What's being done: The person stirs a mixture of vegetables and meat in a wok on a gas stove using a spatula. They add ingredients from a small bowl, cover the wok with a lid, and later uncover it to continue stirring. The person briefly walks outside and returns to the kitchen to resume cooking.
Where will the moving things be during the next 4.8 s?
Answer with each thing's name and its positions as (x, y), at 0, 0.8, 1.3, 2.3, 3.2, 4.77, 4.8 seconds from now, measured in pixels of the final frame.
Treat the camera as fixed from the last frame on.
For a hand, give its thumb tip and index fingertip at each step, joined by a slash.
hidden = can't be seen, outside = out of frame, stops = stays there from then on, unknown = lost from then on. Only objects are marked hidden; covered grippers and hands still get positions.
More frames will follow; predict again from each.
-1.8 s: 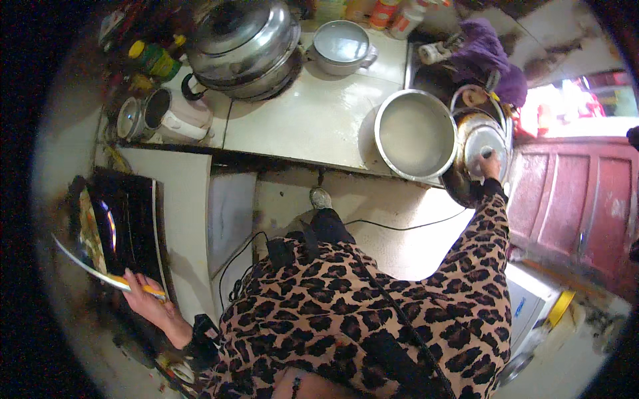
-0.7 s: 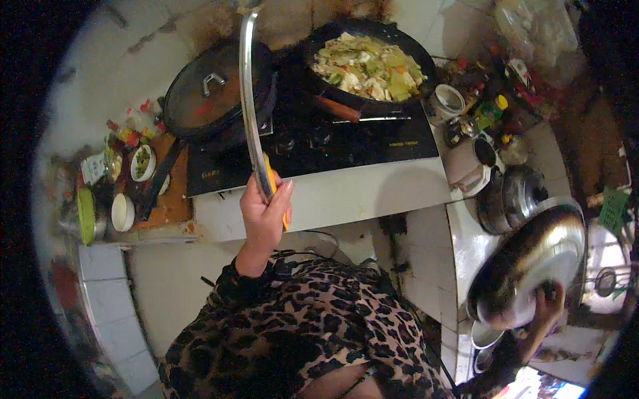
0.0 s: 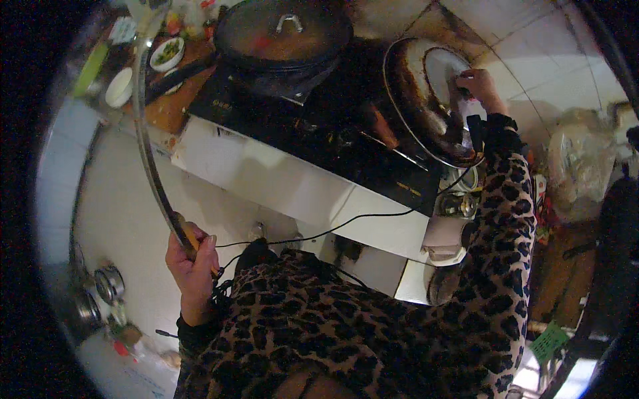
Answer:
stained metal wok lid: (435, 101) (454, 107) stops
metal spatula with yellow handle: (143, 135) (121, 225) (128, 222) (128, 223) (123, 120) (227, 81) (227, 81)
black stove knob: (342, 143) (346, 145) (362, 134) (368, 134) (351, 143) hidden hidden
left hand: (208, 238)/(198, 235) (152, 230)/(152, 227) (149, 231)/(150, 232) (147, 232)/(149, 235) (130, 181)/(132, 189) (134, 116)/(138, 119) (129, 114)/(134, 116)
right hand: (461, 81)/(462, 76) (359, 152)/(361, 133) (363, 138)/(372, 125) (365, 136)/(377, 127) (338, 203)/(349, 188) (171, 138)/(175, 128) (169, 137)/(173, 127)

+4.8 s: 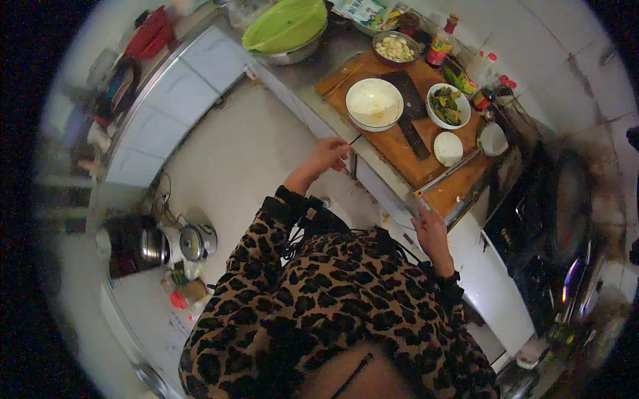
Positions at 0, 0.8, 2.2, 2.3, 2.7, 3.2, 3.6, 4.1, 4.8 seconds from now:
empty white bowl: (374, 104) (378, 130) outside outside outside outside hidden hidden hidden
left hand: (354, 152)/(352, 151) (357, 141)/(362, 129) outside outside outside outside (419, 378)/(429, 362) (377, 311)/(380, 299) (337, 154)/(336, 152)
right hand: (415, 222)/(421, 210) (382, 273)/(396, 269) outside outside outside outside (446, 370)/(443, 369) (434, 290)/(432, 287) (416, 181)/(416, 182)

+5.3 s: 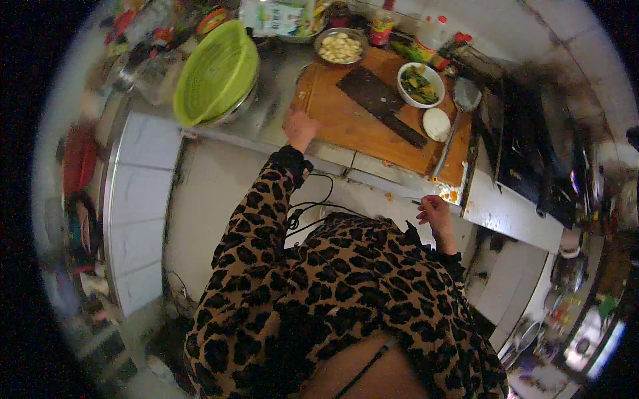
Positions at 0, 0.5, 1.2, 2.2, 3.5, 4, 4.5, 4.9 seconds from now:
metal spatula with yellow handle: (454, 128) (454, 128) (477, 160) (490, 230) (507, 222) (507, 228) (499, 223) (522, 242)
wooden chopsticks: (306, 98) (305, 116) (355, 132) (364, 138) stops
left hand: (313, 121)/(302, 122) (308, 146)/(306, 143) (346, 159)/(341, 163) (484, 205)/(484, 207) (505, 214)/(499, 208) (501, 220)/(496, 215) (504, 210)/(507, 211) (511, 376)/(512, 375)
right hand: (425, 199)/(424, 200) (427, 225)/(429, 225) (453, 204)/(461, 200) (466, 285)/(475, 277) (471, 295)/(481, 288) (473, 292)/(484, 289) (469, 293)/(481, 290) (481, 305)/(481, 292)

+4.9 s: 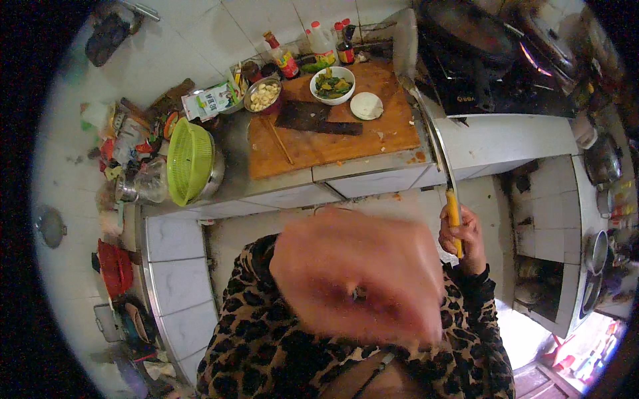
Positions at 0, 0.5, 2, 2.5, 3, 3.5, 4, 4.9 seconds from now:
metal spatula with yellow handle: (429, 125) (421, 114) (419, 114) (424, 121) (401, 104) (401, 112) stops
left hand: (393, 267)/(400, 266) (356, 314)/(373, 318) (368, 212)/(382, 214) (314, 145)/(310, 143) (295, 154)/(286, 159) (288, 157)/(284, 160) (324, 141)/(324, 132) (311, 159)/(303, 150)
right hand: (452, 229)/(445, 216) (461, 224)/(443, 215) (459, 200)/(441, 197) (444, 182)/(441, 179) (414, 148)/(423, 140) (435, 197)/(440, 190) (431, 214)/(438, 208) (468, 255)/(474, 252)

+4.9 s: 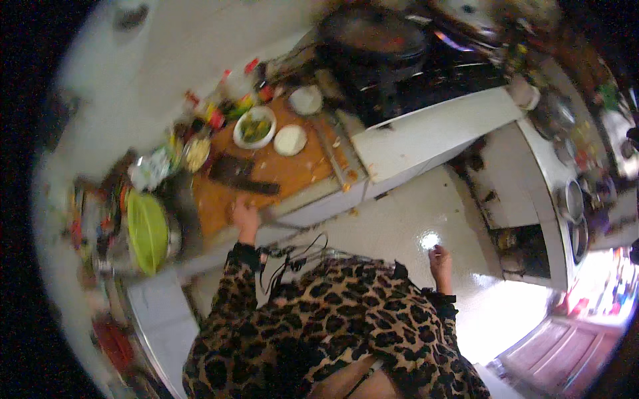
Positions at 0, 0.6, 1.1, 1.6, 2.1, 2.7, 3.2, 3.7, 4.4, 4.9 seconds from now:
metal spatula with yellow handle: (323, 138) (323, 138) (325, 133) (322, 92) (521, 61) (516, 80) (466, 25) (418, 9) (420, 40) (417, 15)
glass lid with black rim: (372, 33) (372, 33) (372, 33) (372, 33) (372, 33) (394, 24) outside (214, 179) (284, 281) (274, 277)
brown meat pieces in sauce: hidden hidden hidden (368, 46) (368, 46) (368, 46) (368, 46) (367, 50) (354, 49) (365, 47)
left hand: (253, 204)/(244, 197) (232, 218)/(218, 220) (228, 142)/(213, 133) (232, 11)/(221, 11) (389, 9)/(379, 15) (387, 15)/(389, 10) outside (233, 236)/(217, 233) (311, 309)/(309, 312) (299, 305)/(297, 307)
right hand: (429, 252)/(435, 247) (372, 197)/(376, 188) (330, 168)/(343, 163) (370, 164)/(370, 152) (511, 118)/(511, 110) (513, 138)/(515, 127) (502, 60)/(500, 52) (449, 11)/(447, 4) (438, 45)/(444, 48) (455, 18)/(453, 15)

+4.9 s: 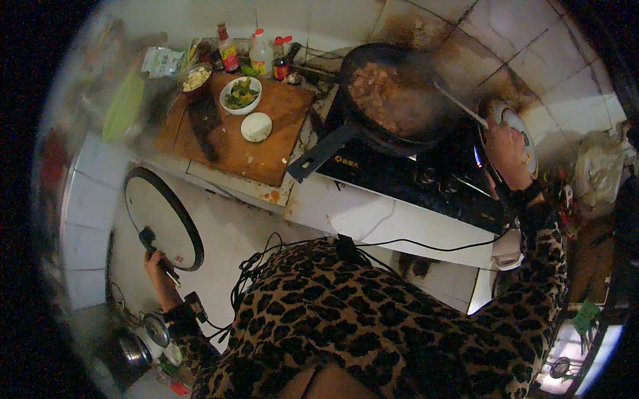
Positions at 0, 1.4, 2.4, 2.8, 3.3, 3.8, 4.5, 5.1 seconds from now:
metal spatula with yellow handle: (457, 103) (452, 103) (459, 128) (451, 127) (462, 139) (464, 116) (451, 113) (510, 173)
glass lid with black rim: (163, 218) (167, 221) (171, 215) (172, 217) (174, 223) (173, 227) (176, 151) (404, 66)
left hand: (158, 253)/(157, 252) (159, 249)/(161, 250) (163, 242)/(163, 245) (163, 243)/(162, 246) (164, 247)/(165, 250) (165, 252)/(164, 254) (152, 206)/(146, 187) (399, 51)/(386, 52)
right hand: (493, 134)/(494, 130) (498, 147)/(489, 128) (510, 165)/(502, 152) (506, 166)/(492, 147) (515, 182)/(507, 163) (516, 164)/(503, 140) (470, 160)/(471, 141) (494, 235)/(492, 218)

